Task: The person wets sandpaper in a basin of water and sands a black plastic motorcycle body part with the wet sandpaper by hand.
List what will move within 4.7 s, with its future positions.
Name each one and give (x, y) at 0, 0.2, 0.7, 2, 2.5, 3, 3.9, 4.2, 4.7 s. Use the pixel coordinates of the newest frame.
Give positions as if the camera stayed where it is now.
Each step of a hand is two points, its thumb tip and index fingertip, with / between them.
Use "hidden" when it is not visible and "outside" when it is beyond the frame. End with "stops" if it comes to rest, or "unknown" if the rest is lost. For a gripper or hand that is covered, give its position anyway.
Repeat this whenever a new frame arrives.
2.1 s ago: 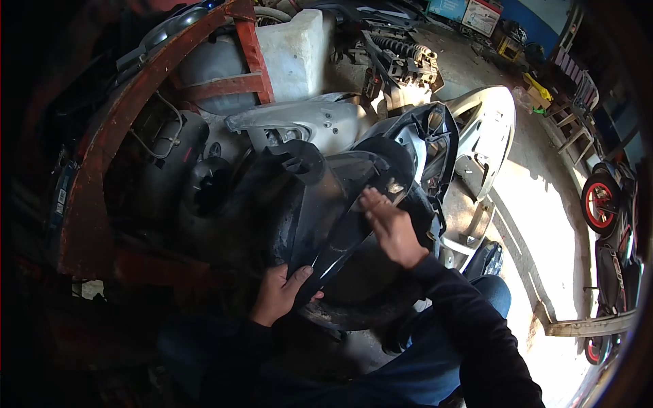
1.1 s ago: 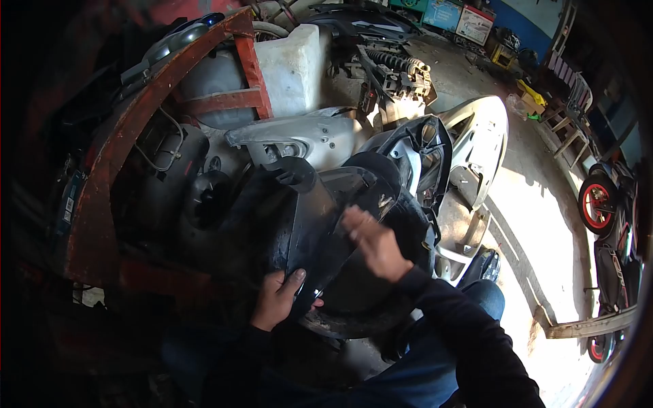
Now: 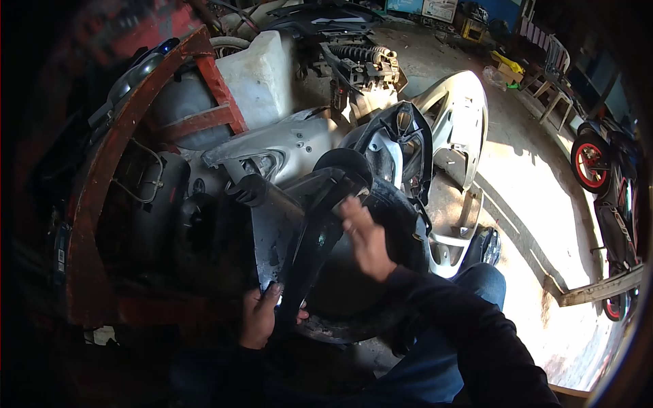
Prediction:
black plastic motorcycle fender: (301, 226) (299, 227) (298, 226) (296, 231) (286, 231) (289, 226) stops
small piece of sandpaper: (347, 206) (354, 193) (349, 203) (317, 230) (310, 230) (319, 208) (326, 205) (327, 191) (315, 213)
left hand: (276, 282)/(292, 291) (275, 282)/(292, 292) (276, 280)/(292, 290) (289, 287)/(291, 300) (285, 287)/(283, 288) (291, 288)/(282, 286) (297, 293)/(284, 287) (298, 286)/(294, 290) (302, 291)/(291, 287)
right hand: (354, 216)/(348, 203) (355, 202)/(353, 190) (348, 217)/(345, 201) (326, 247)/(314, 234) (321, 248)/(309, 236) (323, 225)/(314, 212) (331, 215)/(321, 202) (328, 201)/(322, 191) (322, 223)/(313, 208)

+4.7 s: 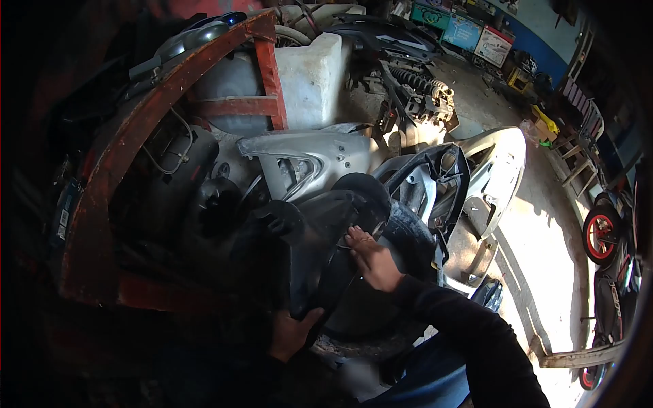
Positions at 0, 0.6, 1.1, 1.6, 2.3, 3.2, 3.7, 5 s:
black plastic motorcycle fender: (323, 245) (324, 245) (323, 244) (324, 248) (326, 245) (329, 246) (326, 246) (337, 252)
small piece of sandpaper: (351, 237) (360, 222) (366, 216) (363, 226) (347, 251) (371, 219) (356, 244) (364, 245)
left hand: (319, 310)/(307, 303) (324, 315)/(308, 301) (321, 311)/(310, 296) (319, 312)/(313, 306) (326, 311)/(314, 292) (320, 304)/(314, 298) (318, 297)/(314, 303) (323, 266)/(321, 295)
right hand: (356, 248)/(351, 231) (356, 231)/(357, 221) (360, 227)/(361, 215) (357, 237)/(358, 224) (347, 266)/(343, 250) (368, 229)/(367, 215) (358, 257)/(353, 241) (368, 261)/(362, 246)

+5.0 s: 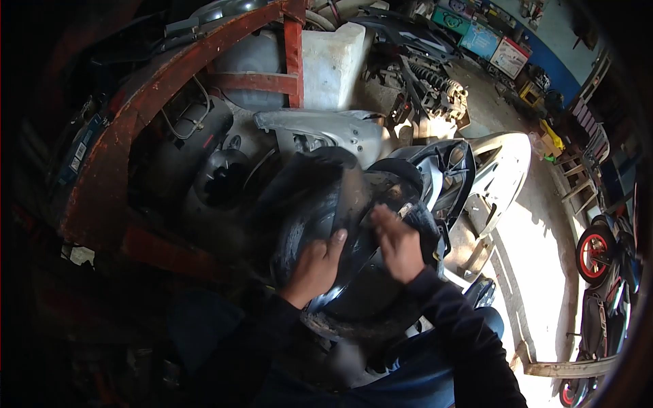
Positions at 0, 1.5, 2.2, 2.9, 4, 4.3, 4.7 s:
black plastic motorcycle fender: (355, 217) (355, 217) (355, 218) (350, 217) (342, 220) stops
small piece of sandpaper: (379, 215) (341, 279) (391, 220) (393, 216) (416, 201) (404, 222) (386, 248)
left hand: (342, 228)/(333, 260) (335, 223)/(331, 251) (342, 251)/(326, 274) (327, 273)/(320, 285) (313, 278)/(301, 286) (317, 280)/(304, 286) (322, 282)/(303, 289)
right hand: (382, 232)/(376, 216) (360, 306)/(343, 285) (389, 250)/(384, 227) (400, 230)/(393, 212) (423, 214)/(418, 201) (423, 221)/(422, 191) (391, 255)/(385, 216)

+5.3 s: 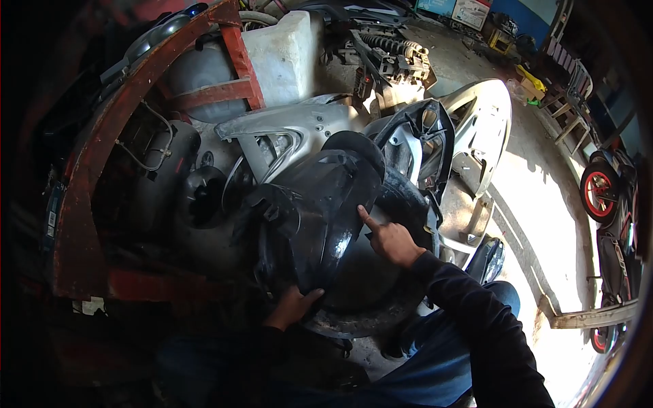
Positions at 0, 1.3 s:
black plastic motorcycle fender: (321, 212) (337, 218)
small piece of sandpaper: (370, 237) (379, 221)
left hand: (321, 291)/(311, 292) (316, 266)/(318, 270)
right hand: (377, 239)/(361, 204) (391, 249)/(374, 222)

